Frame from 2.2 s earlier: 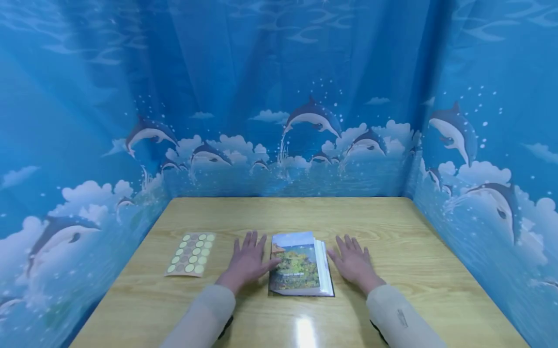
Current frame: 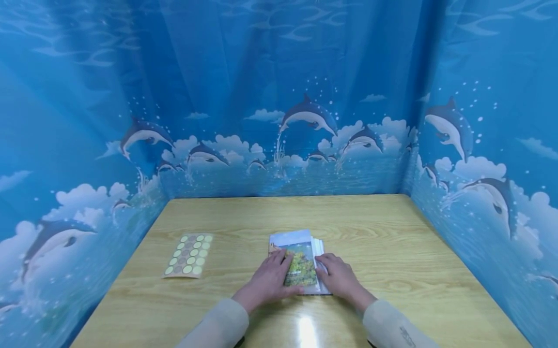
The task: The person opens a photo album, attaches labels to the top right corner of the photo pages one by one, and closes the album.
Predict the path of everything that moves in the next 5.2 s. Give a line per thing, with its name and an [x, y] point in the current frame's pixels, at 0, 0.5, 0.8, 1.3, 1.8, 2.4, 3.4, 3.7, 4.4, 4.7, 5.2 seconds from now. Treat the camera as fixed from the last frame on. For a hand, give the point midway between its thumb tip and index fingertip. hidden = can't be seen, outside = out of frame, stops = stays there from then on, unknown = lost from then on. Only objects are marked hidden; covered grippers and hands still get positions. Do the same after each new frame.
photo album with illustrated cover: [300, 263] [299, 262] [298, 263] [295, 262] [293, 262] [285, 262] [274, 263] stops
left hand: [297, 271] [295, 270] [293, 270] [287, 265] [275, 259] [248, 258] [223, 279] [221, 287] [268, 264] [286, 268] [298, 278]

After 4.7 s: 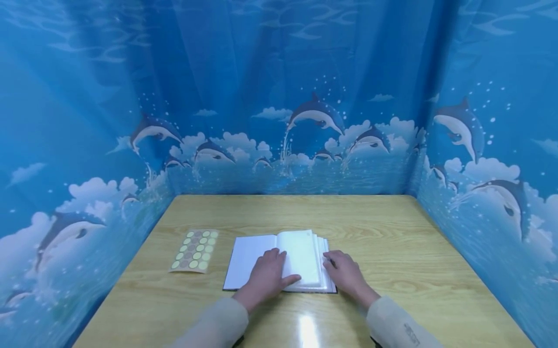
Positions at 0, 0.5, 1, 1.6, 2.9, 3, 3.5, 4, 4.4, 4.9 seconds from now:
left hand: [291, 266] [303, 276] [302, 274] [298, 269] [280, 255] [276, 254] [257, 254] [248, 260] [244, 266] [240, 273]

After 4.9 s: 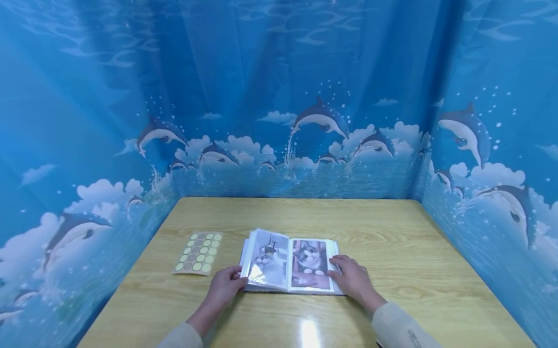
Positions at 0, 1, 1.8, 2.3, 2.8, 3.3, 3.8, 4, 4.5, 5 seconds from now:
sheet of round yellow labels: [199, 253] [199, 253] [199, 253] [199, 253] [201, 249] [202, 244] [222, 233] [234, 228] [260, 225] [282, 229]
left hand: [243, 276] [238, 277] [206, 254] [192, 253] [193, 255] [199, 251] [215, 237] [227, 233] [255, 232] [277, 238]
right hand: [329, 267] [330, 265] [328, 256] [324, 252] [322, 250] [320, 249] [314, 247] [310, 247] [302, 241] [298, 230]

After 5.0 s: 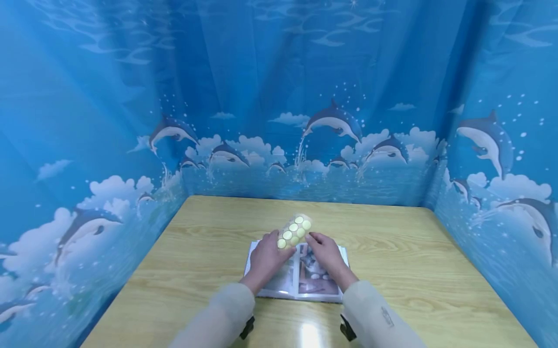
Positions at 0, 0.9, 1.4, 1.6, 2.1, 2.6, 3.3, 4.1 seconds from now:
sheet of round yellow labels: [293, 234] [301, 243] [304, 246] [303, 247] [298, 242] [299, 239] [302, 239] [294, 236]
right hand: [308, 234] [316, 240] [320, 242] [319, 243] [310, 240] [307, 247] [311, 246] [307, 239]

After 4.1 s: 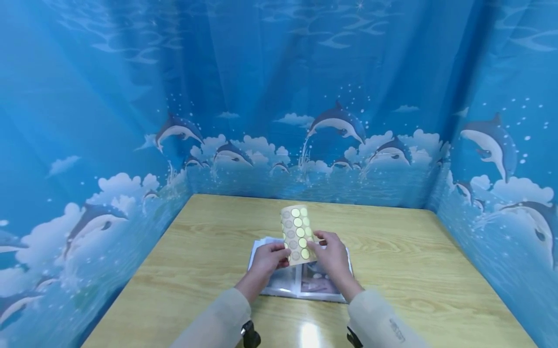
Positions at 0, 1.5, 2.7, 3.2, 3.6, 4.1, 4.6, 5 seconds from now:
left hand: [289, 250] [297, 248] stops
right hand: [311, 238] [303, 256] stops

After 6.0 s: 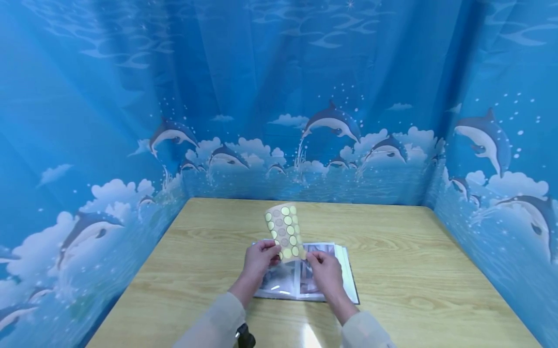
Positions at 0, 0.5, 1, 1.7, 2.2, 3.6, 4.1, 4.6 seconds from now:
sheet of round yellow labels: [285, 232] [254, 227] [226, 237] [227, 254] stops
single round yellow label: [303, 254] [305, 254] [306, 255] [306, 256] [305, 257] [300, 244] [297, 240] [296, 238]
left hand: [279, 246] [246, 239] [215, 244] [211, 249] [237, 248] [273, 274] [273, 274] unknown
right hand: [306, 258] [308, 256] [308, 257] [309, 259] [308, 261] [303, 244] [297, 240] [296, 239]

